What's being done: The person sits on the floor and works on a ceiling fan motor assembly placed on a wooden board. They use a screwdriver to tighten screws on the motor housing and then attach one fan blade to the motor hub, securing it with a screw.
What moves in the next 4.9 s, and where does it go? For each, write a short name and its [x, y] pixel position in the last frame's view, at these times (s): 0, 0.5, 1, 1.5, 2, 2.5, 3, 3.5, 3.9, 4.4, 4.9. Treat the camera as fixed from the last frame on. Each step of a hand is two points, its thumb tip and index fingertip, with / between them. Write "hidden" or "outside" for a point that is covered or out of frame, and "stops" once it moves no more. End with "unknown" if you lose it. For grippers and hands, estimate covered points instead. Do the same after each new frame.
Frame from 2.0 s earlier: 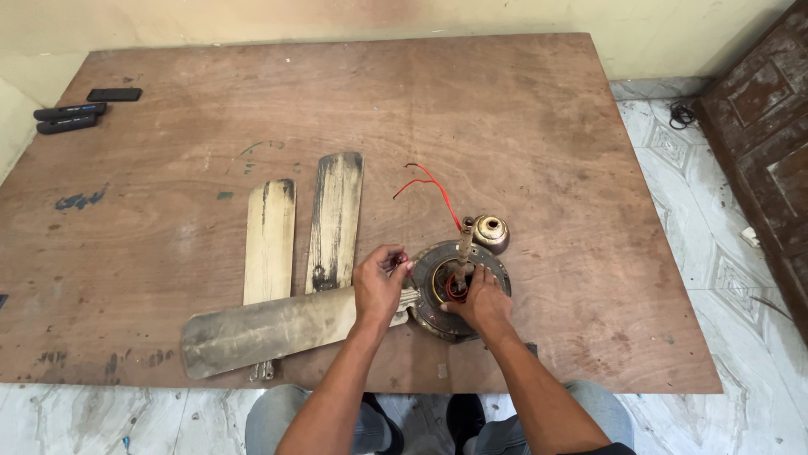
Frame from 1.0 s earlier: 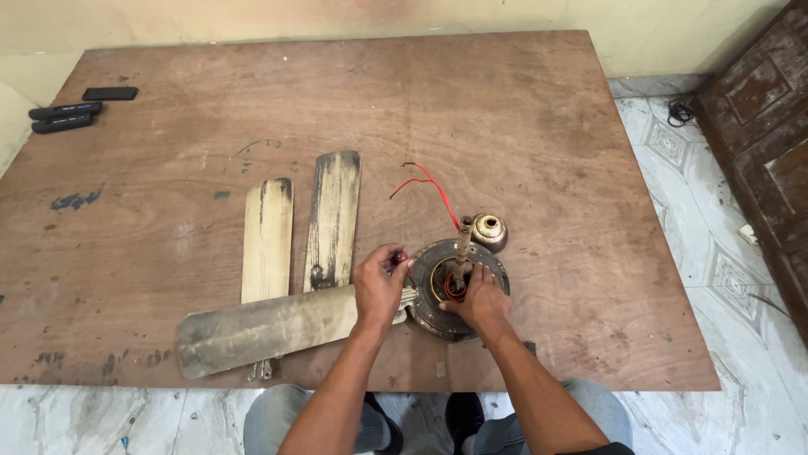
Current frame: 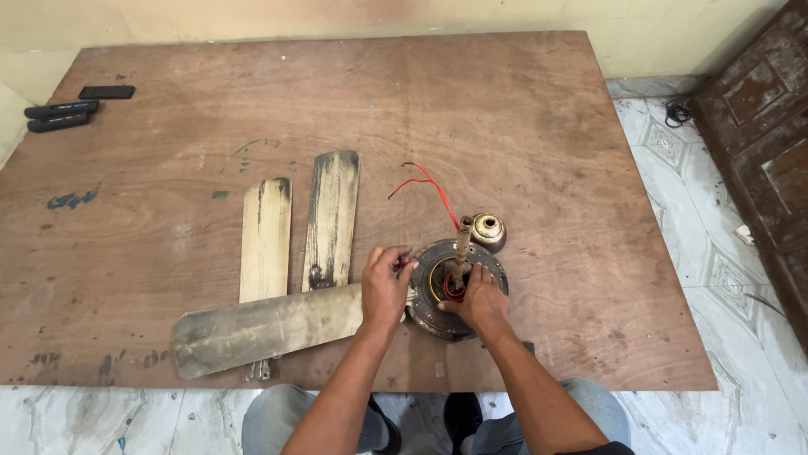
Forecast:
red-handled screwdriver: [403, 263] [398, 265] [403, 263] [402, 262] [406, 262] [404, 267] [403, 272] [402, 276] [386, 276] [394, 288] [397, 286]
left hand: [417, 264]/[410, 250] [415, 268]/[400, 256] [415, 264]/[405, 251] [412, 262]/[403, 249] [411, 259]/[400, 252] [415, 255]/[398, 262] [414, 262]/[400, 264] [409, 270]/[397, 265] [390, 278]/[386, 264] [396, 292]/[390, 275] [400, 288]/[394, 273]

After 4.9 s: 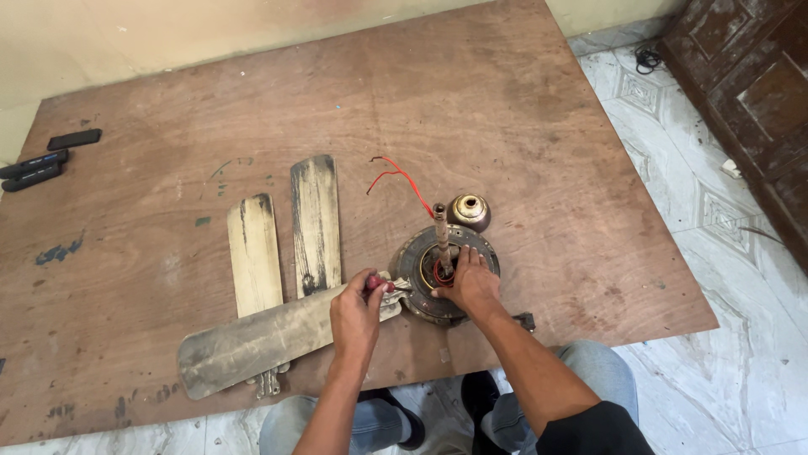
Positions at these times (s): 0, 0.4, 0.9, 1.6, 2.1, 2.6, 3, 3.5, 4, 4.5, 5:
left hand: [382, 285]/[374, 271] [380, 285]/[373, 272] [379, 285]/[372, 272] [391, 284]/[380, 263] [390, 282]/[383, 261] [388, 279]/[381, 259] [388, 281]/[382, 261] [388, 278]/[379, 260] [394, 281]/[387, 259] [395, 276]/[388, 257] [395, 275]/[387, 253]

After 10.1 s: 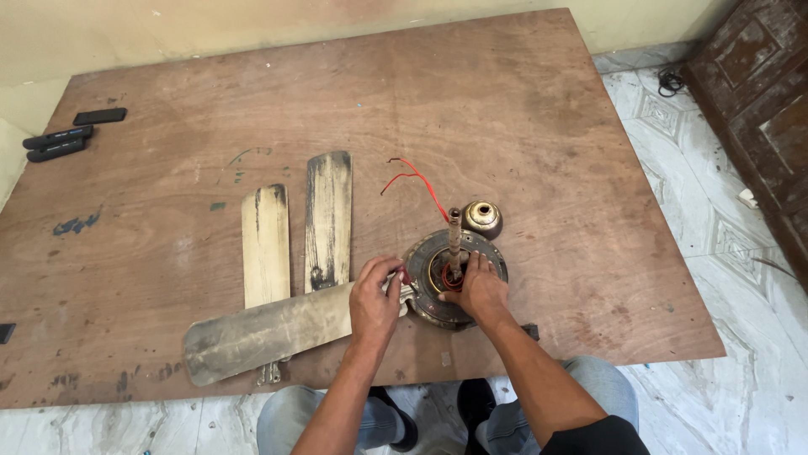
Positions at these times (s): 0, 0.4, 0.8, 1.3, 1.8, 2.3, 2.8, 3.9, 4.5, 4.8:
red-handled screwdriver: [401, 274] [402, 274] [402, 273] [402, 274] [401, 274] [402, 274] [401, 276] [388, 276] stops
left hand: [402, 274]/[400, 262] [403, 274]/[399, 263] [407, 275]/[400, 264] [401, 273]/[398, 262] [403, 275]/[398, 265] [404, 275]/[400, 266] [402, 275]/[401, 265] [395, 280]/[380, 253] [395, 284]/[389, 269] [396, 286]/[386, 272]
right hand: [439, 300]/[479, 249] [440, 300]/[479, 249] [440, 300]/[479, 249] [439, 300]/[479, 249] [440, 301]/[480, 249] [440, 301]/[480, 249] [442, 301]/[480, 249] [393, 282]/[389, 270] stops

